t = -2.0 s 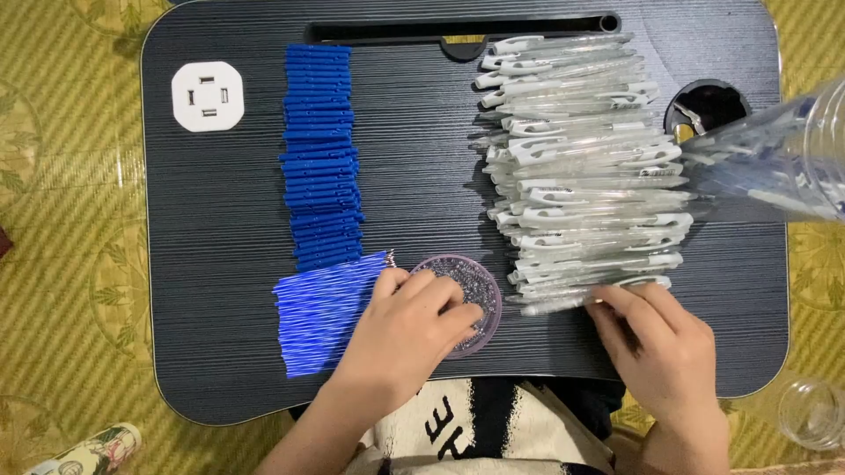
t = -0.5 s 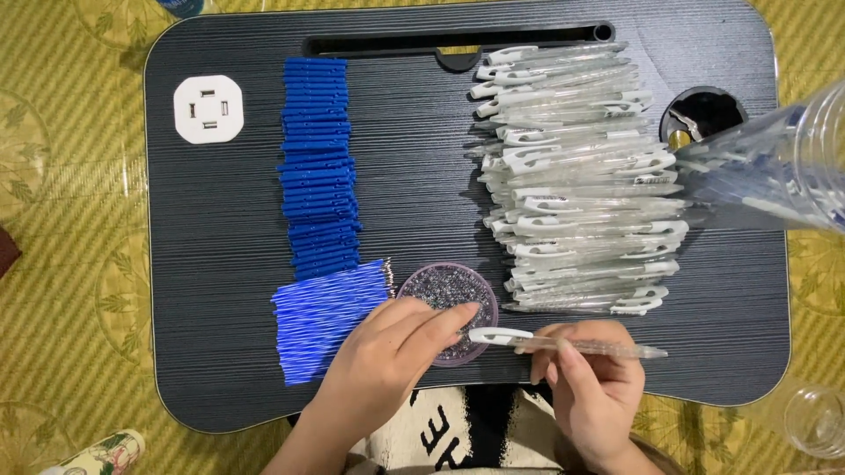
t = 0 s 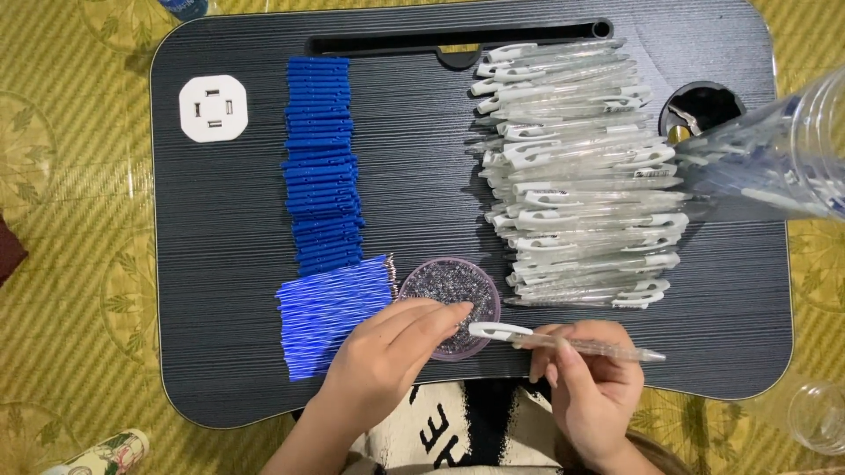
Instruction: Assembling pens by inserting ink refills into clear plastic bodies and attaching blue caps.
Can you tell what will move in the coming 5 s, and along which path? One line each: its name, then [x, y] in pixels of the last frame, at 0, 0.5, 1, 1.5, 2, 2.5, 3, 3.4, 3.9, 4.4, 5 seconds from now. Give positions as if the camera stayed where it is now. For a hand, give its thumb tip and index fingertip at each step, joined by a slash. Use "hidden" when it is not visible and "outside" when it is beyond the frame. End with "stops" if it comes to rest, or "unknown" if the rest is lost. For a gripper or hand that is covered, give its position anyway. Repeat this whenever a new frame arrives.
clear pen barrel with white clip: [566, 343] [566, 348] [553, 344] [560, 333] [556, 325] [550, 327] [567, 326] [574, 327] stops
left hand: [451, 342]/[463, 304] [446, 336]/[471, 299] [457, 341]/[472, 301] [458, 340]/[459, 311] [453, 338]/[464, 310] [451, 335]/[450, 322] [448, 329]/[456, 307] [456, 325]/[450, 283] [452, 322]/[448, 316] [451, 317]/[447, 313] [453, 311]/[450, 290]
right hand: [559, 349]/[567, 334] [556, 354]/[568, 343] [545, 352]/[554, 336] [556, 340]/[562, 323] [558, 328]/[560, 316] [549, 333]/[550, 319] [567, 331]/[571, 317] [574, 331]/[578, 319] stops

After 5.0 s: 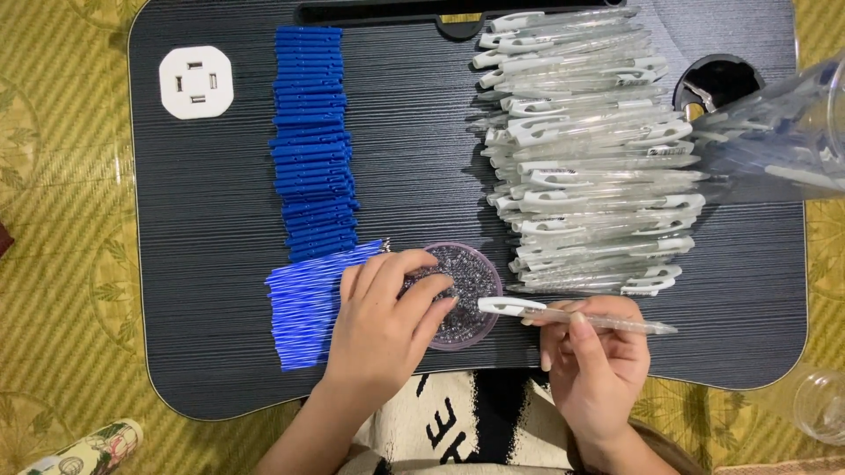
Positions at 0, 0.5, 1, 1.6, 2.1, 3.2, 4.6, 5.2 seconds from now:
clear pen barrel with white clip: [577, 318] [577, 316] [575, 317] [576, 318] [577, 317] [579, 318] [568, 328] [557, 311]
left hand: [451, 304]/[448, 282] [450, 311]/[449, 294] [429, 310]/[455, 276] [462, 325]/[460, 306] [469, 328]/[464, 309] [455, 324]/[456, 308] [414, 314]/[400, 302] [351, 294]/[356, 294]
right hand: [578, 321]/[585, 309] [578, 321]/[583, 308] [576, 321]/[580, 308] [577, 322]/[583, 309] [577, 322]/[582, 310] [582, 321]/[588, 306] [591, 318]/[580, 323] [577, 314]/[566, 312]

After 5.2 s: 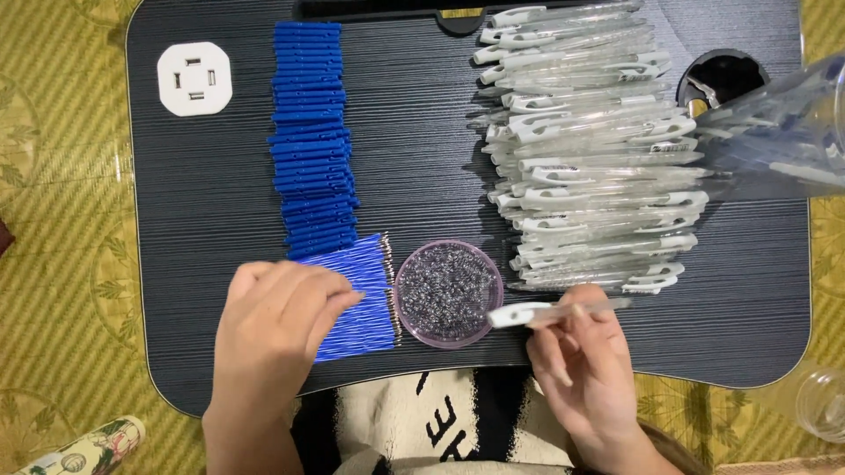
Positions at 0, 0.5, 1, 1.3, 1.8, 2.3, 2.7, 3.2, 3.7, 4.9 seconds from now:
clear pen barrel with white clip: [560, 311] [537, 326] [561, 318] [560, 314] [560, 313] [550, 323] [520, 349] [532, 362] [523, 375] [680, 349]
thin blue ink refill: [359, 296] [466, 331] [558, 321] [557, 316] [549, 313] [533, 322] [516, 350] [530, 361] [523, 375] [683, 351]
blue plastic pen cap: hidden hidden [319, 252] [320, 249] [430, 308] [441, 321] [434, 366] [420, 358] [444, 386] [606, 293]
left hand: [351, 293]/[357, 293] [445, 366]/[432, 336] [316, 268]/[301, 246] [314, 260]/[303, 247] [401, 324]/[411, 304] [410, 339]/[422, 323] [421, 374]/[415, 360] [415, 360]/[400, 362] [468, 402]/[430, 386] [501, 290]/[493, 260]
right hand: [579, 314]/[569, 312] [544, 330]/[543, 322] [581, 313]/[573, 304] [584, 310]/[572, 300] [573, 318]/[570, 309] [558, 327]/[558, 322] [551, 332]/[547, 353] [544, 380]/[546, 354] [564, 355]/[536, 387] [690, 371]/[709, 360]

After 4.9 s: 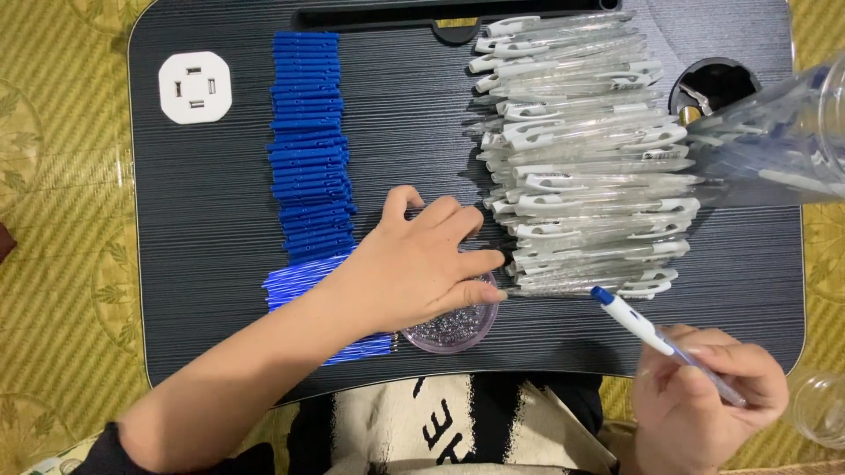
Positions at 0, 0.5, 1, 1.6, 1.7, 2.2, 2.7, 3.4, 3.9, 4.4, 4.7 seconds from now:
clear pen barrel with white clip: [588, 292] [588, 292] [588, 292] [588, 292] [592, 295] [600, 324] [619, 351] [584, 326] [582, 321] [575, 309] [552, 312]
thin blue ink refill: hidden hidden hidden hidden hidden hidden hidden hidden hidden [336, 287] [381, 318]
small metal spring: hidden [417, 208] [445, 263] [486, 345] [477, 346] [475, 341] [486, 341] hidden hidden hidden hidden
left hand: [497, 293]/[489, 263] [381, 220]/[407, 207] [425, 246]/[446, 228] [467, 368]/[470, 354] [463, 362]/[464, 350] [462, 356]/[464, 347] [460, 349]/[467, 340] [440, 330]/[438, 310] [368, 288]/[364, 266] [334, 291]/[326, 283] [390, 326]/[374, 320]

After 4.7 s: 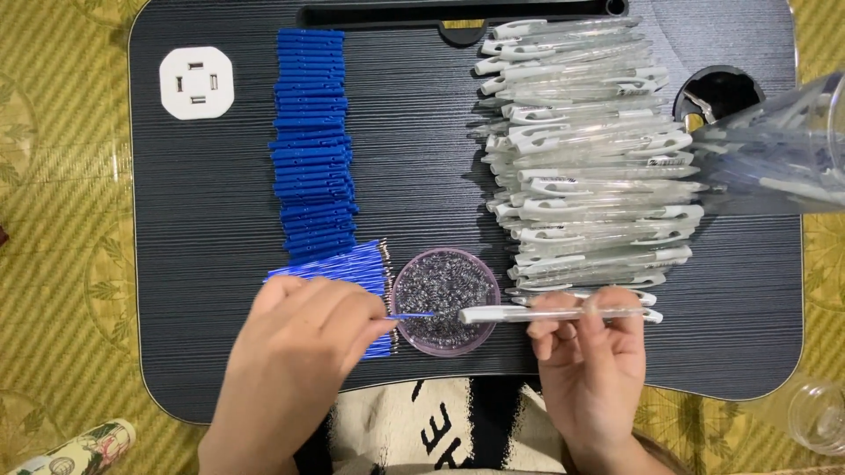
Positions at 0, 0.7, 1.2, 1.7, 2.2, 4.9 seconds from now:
clear pen barrel with white clip: [557, 314] [572, 338] [570, 333] [569, 327] [559, 303] hidden
thin blue ink refill: [385, 318] [574, 334] [572, 330] [571, 326] [547, 304] hidden
blue plastic pen cap: hidden hidden [321, 257] [319, 254] [417, 310] hidden
left hand: [394, 326]/[378, 319] [310, 269]/[298, 255] [304, 266]/[291, 252] [303, 265]/[294, 251] [377, 325]/[382, 307] [385, 373]/[403, 303]

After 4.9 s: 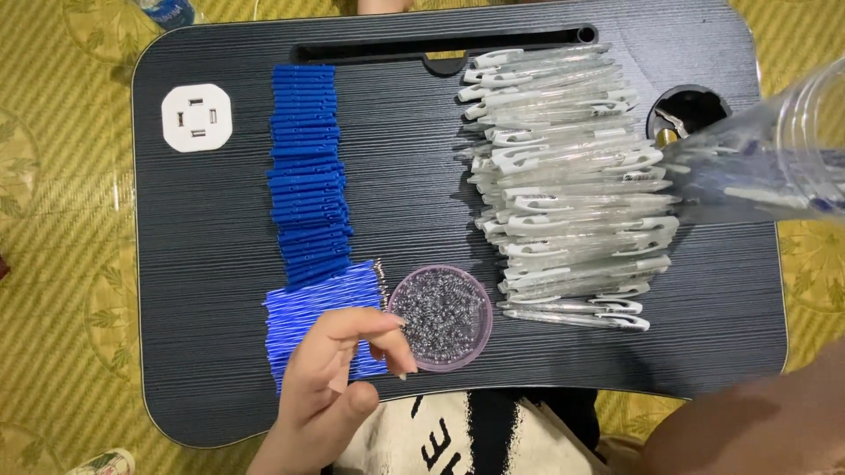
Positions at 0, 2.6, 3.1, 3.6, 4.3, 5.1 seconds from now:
clear pen barrel with white clip: [576, 318] [576, 318] [575, 355] [589, 380] [598, 363] [601, 351]

